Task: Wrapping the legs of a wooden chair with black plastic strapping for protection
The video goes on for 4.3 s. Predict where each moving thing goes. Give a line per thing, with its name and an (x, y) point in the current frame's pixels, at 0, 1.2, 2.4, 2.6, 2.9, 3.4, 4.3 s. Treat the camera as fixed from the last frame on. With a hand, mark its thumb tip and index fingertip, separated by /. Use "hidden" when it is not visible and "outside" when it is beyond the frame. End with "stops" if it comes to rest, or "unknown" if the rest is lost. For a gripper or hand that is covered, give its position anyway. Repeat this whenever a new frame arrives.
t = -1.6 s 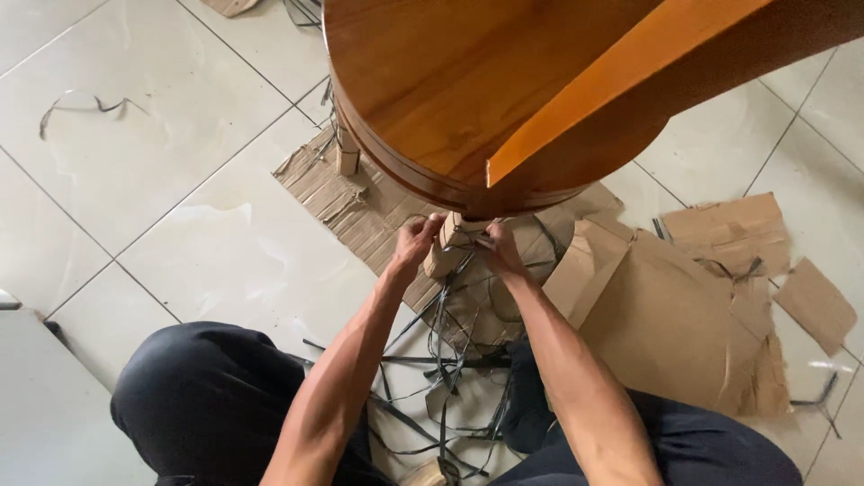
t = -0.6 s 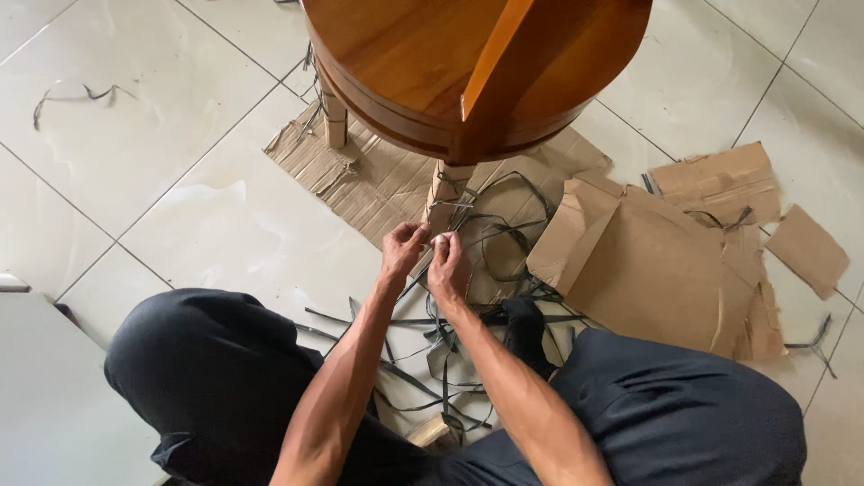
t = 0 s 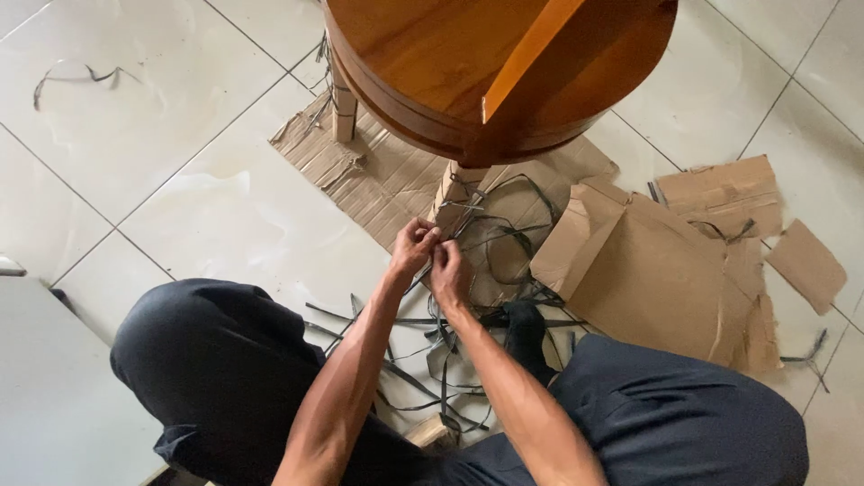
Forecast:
left hand: (439, 230)/(436, 229) (444, 245)/(446, 241) (431, 223)/(433, 228) (408, 210)/(418, 212) (434, 220)/(434, 220) stops
right hand: (435, 248)/(432, 250) (447, 224)/(451, 225) (443, 228)/(437, 224) (446, 225)/(443, 225) (443, 227)/(442, 226) (442, 230)/(442, 228) (436, 235)/(436, 235)

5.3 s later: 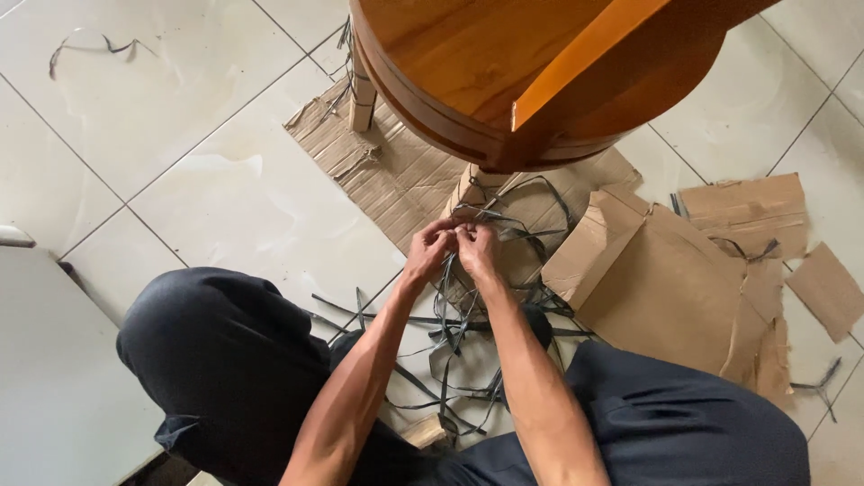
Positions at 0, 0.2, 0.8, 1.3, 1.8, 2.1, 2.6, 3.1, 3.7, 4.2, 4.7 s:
black plastic strap: (455, 240) (455, 238) (459, 232) (458, 238) (463, 250) (466, 242) (477, 240) (474, 240) (461, 238) (455, 237) (454, 244)
left hand: (454, 234)/(458, 219) (456, 233)/(454, 224) (443, 231)/(449, 219) (449, 246)/(452, 239) (440, 232)/(438, 219) (434, 225)/(437, 207) (448, 213)/(458, 201) (444, 216)/(444, 220) (446, 229)/(444, 228) (448, 228)/(447, 227) (455, 229)/(454, 227)
right hand: (457, 229)/(458, 233) (459, 229)/(456, 229) (465, 225)/(476, 222) (491, 222)/(488, 219) (502, 249)/(492, 254) (501, 234)/(500, 230) (488, 236)/(482, 222) (496, 231)/(496, 239) (474, 221)/(474, 220) (463, 228)/(462, 227) (453, 248)/(454, 243)

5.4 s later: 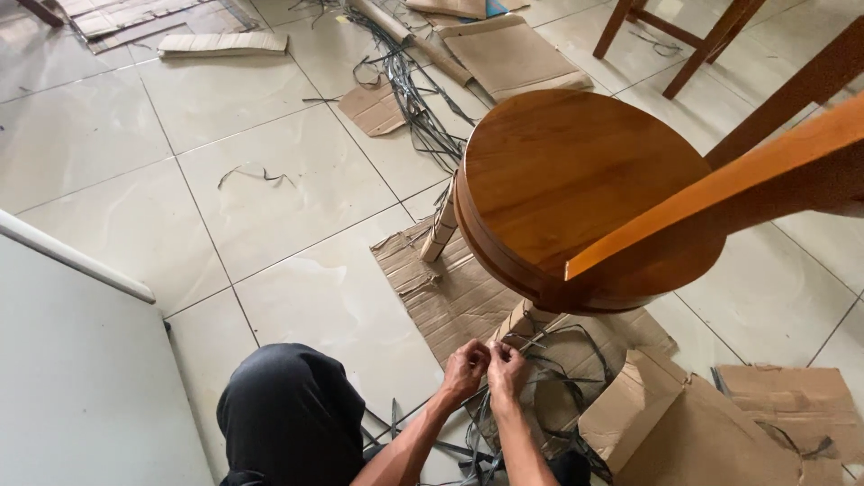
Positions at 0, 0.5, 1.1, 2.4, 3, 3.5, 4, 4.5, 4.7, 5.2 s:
left hand: (483, 362)/(486, 358) (477, 359)/(482, 360) (479, 342)/(485, 345) (500, 339)/(488, 351) (482, 345)/(482, 353) (479, 336)/(481, 335) (484, 335)/(481, 337) (486, 339)/(483, 338) (489, 342)/(484, 338) (489, 349)/(482, 342)

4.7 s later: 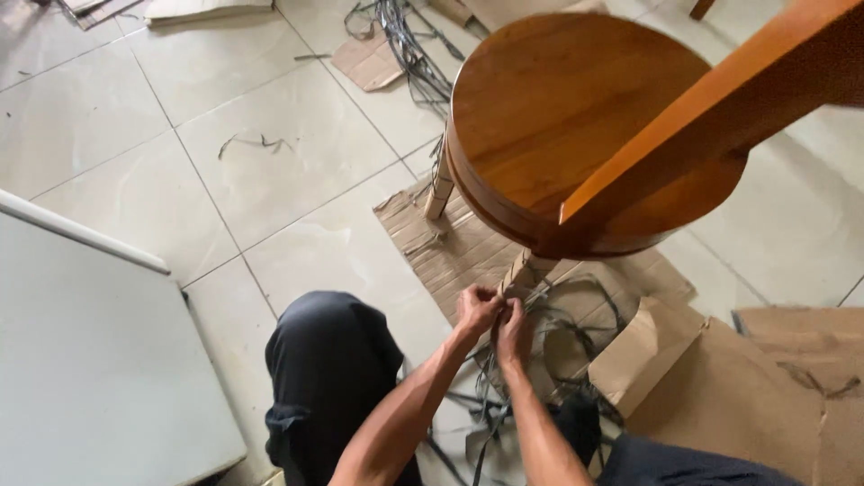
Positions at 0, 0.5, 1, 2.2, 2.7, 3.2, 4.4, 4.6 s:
left hand: (501, 300)/(496, 297) (501, 307)/(495, 300) (499, 303)/(500, 302) (487, 291)/(477, 291) (483, 278)/(475, 280) (484, 281)/(480, 281) (498, 303)/(495, 302) (498, 303)/(496, 301)

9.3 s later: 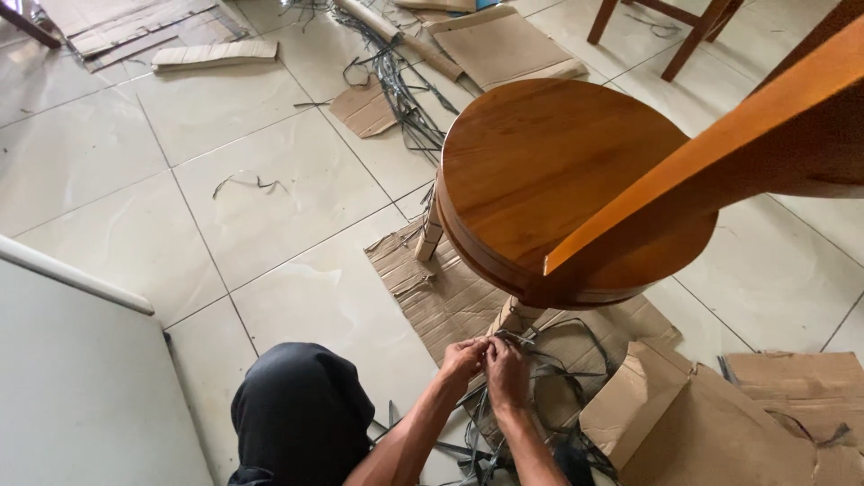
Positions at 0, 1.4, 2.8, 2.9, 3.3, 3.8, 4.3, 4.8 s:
black plastic strap: (486, 347) (484, 347) (450, 406) (454, 414) (456, 419) (432, 393) (444, 405) (451, 394)
left hand: (485, 339)/(490, 342) (481, 339)/(482, 346) (444, 416)/(440, 406) (448, 423)/(447, 417) (449, 436)/(451, 437) (427, 401)/(415, 386) (449, 426)/(442, 421) (457, 425)/(448, 420)
right hand: (490, 348)/(489, 339) (490, 346)/(492, 344) (583, 418)/(599, 424) (589, 423)/(600, 434) (507, 391)/(544, 394) (431, 396)/(437, 398) (452, 394)/(456, 392) (462, 391)/(461, 384)

